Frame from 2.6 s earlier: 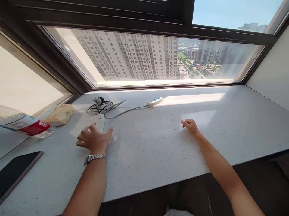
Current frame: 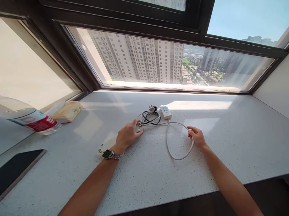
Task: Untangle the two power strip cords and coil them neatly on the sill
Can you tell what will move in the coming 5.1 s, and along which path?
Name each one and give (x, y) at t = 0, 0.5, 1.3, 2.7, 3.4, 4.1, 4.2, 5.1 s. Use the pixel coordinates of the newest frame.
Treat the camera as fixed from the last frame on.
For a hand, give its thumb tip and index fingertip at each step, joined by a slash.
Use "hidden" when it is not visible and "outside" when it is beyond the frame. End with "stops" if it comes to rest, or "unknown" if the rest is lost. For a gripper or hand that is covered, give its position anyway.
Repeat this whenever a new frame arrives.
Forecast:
large white power strip with black cord: (117, 142) (117, 142) (117, 142) (134, 149) (136, 149) (136, 149) (137, 149) (127, 151)
left hand: (143, 129)/(141, 122) (144, 131)/(143, 122) (141, 125)/(142, 123) (149, 115)/(145, 116) (155, 125)/(155, 120) (158, 136)/(153, 131) (157, 135)/(154, 129) (146, 124)/(143, 119)
right hand: (188, 130)/(185, 128) (187, 131)/(184, 129) (187, 138)/(182, 135) (167, 133)/(167, 125) (168, 131)/(170, 133) (168, 132)/(170, 135) (167, 132)/(169, 134) (170, 126)/(175, 131)

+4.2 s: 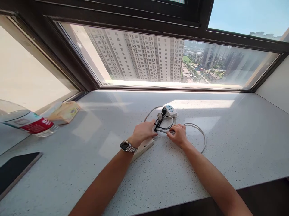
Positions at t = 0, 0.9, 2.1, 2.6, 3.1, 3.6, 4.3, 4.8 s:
large white power strip with black cord: (137, 150) (126, 153) (138, 155) (131, 166) (130, 168) (128, 170) (130, 168) (138, 164)
left hand: (157, 135)/(154, 128) (145, 125)/(142, 119) (159, 131)/(158, 131) (155, 130)/(149, 131) (155, 117)/(156, 113) (157, 115)/(153, 114) (150, 109)/(147, 110) (167, 142)/(165, 133)
right hand: (168, 132)/(170, 134) (171, 126)/(175, 131) (169, 125)/(173, 131) (167, 130)/(169, 132) (165, 134)/(168, 134) (165, 135)/(168, 135) (165, 132)/(168, 134) (173, 125)/(176, 131)

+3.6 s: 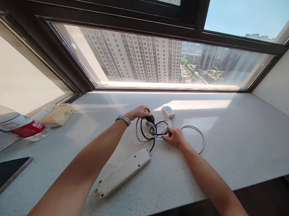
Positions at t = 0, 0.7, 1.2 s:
large white power strip with black cord: (125, 173) (127, 171) (135, 166)
left hand: (155, 116)/(150, 116) (148, 111)/(144, 111) (164, 143)/(163, 135)
right hand: (163, 136)/(166, 137) (163, 134)/(166, 136) (171, 126)/(173, 132)

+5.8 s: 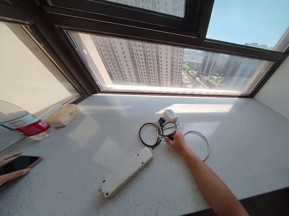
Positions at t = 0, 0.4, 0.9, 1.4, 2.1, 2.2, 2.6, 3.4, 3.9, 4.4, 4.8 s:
large white power strip with black cord: (128, 172) (128, 172) (130, 170) (129, 171) (128, 167) (129, 161) (130, 158) (132, 155) (130, 156) (134, 156) (134, 156)
right hand: (164, 138)/(168, 144) (164, 140)/(166, 143) (164, 141)/(169, 143) (166, 136)/(172, 141) (164, 137)/(170, 142) (164, 137)/(172, 143) (164, 138)/(172, 144) (161, 142)/(168, 145) (169, 137)/(177, 145) (206, 119)/(204, 129) (181, 141)/(181, 141)

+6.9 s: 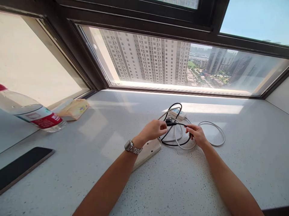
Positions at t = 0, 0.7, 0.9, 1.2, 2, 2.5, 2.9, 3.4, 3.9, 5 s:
large white power strip with black cord: (144, 154) (142, 156) (142, 156) (145, 155) (141, 156) (141, 155) (141, 156) (140, 157) (136, 155) (141, 149)
left hand: (169, 130)/(165, 133) (177, 147)/(179, 143) (179, 141)/(179, 139) (181, 140)/(183, 131) (154, 120)/(160, 117) (163, 128)/(164, 133) (157, 138)/(163, 136) (162, 136)/(162, 132) (171, 140)/(173, 134) (152, 97)/(142, 93)
right hand: (186, 128)/(184, 128) (198, 139)/(198, 137) (203, 137)/(203, 136) (194, 140)/(193, 141) (194, 130)/(190, 134) (199, 128)/(193, 133) (192, 130)/(187, 130) (183, 129)/(177, 130) (188, 134)/(182, 135) (180, 144)/(177, 148)

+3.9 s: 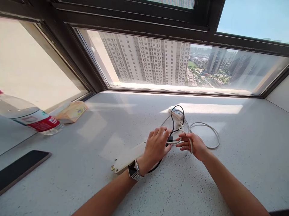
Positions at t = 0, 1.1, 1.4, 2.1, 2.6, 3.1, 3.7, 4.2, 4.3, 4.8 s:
large white power strip with black cord: (133, 157) (137, 151) (131, 155) (135, 153) (129, 152) (119, 153) (134, 133) (125, 135) (125, 135) (122, 129)
left hand: (168, 142)/(170, 136) (147, 99)/(137, 95) (101, 100)/(98, 103) (168, 135)/(169, 131) (162, 122)/(162, 123) (155, 116)/(153, 119) (162, 113)/(163, 115) (156, 118)/(151, 122) (155, 117)/(149, 122) (126, 90)/(128, 99)
right hand: (185, 135)/(179, 136) (178, 146)/(174, 150) (179, 143)/(176, 149) (206, 132)/(203, 144) (191, 143)/(190, 139) (175, 122)/(175, 124) (166, 133)/(169, 139) (188, 128)/(185, 127) (189, 124)/(187, 123) (201, 116)/(201, 116)

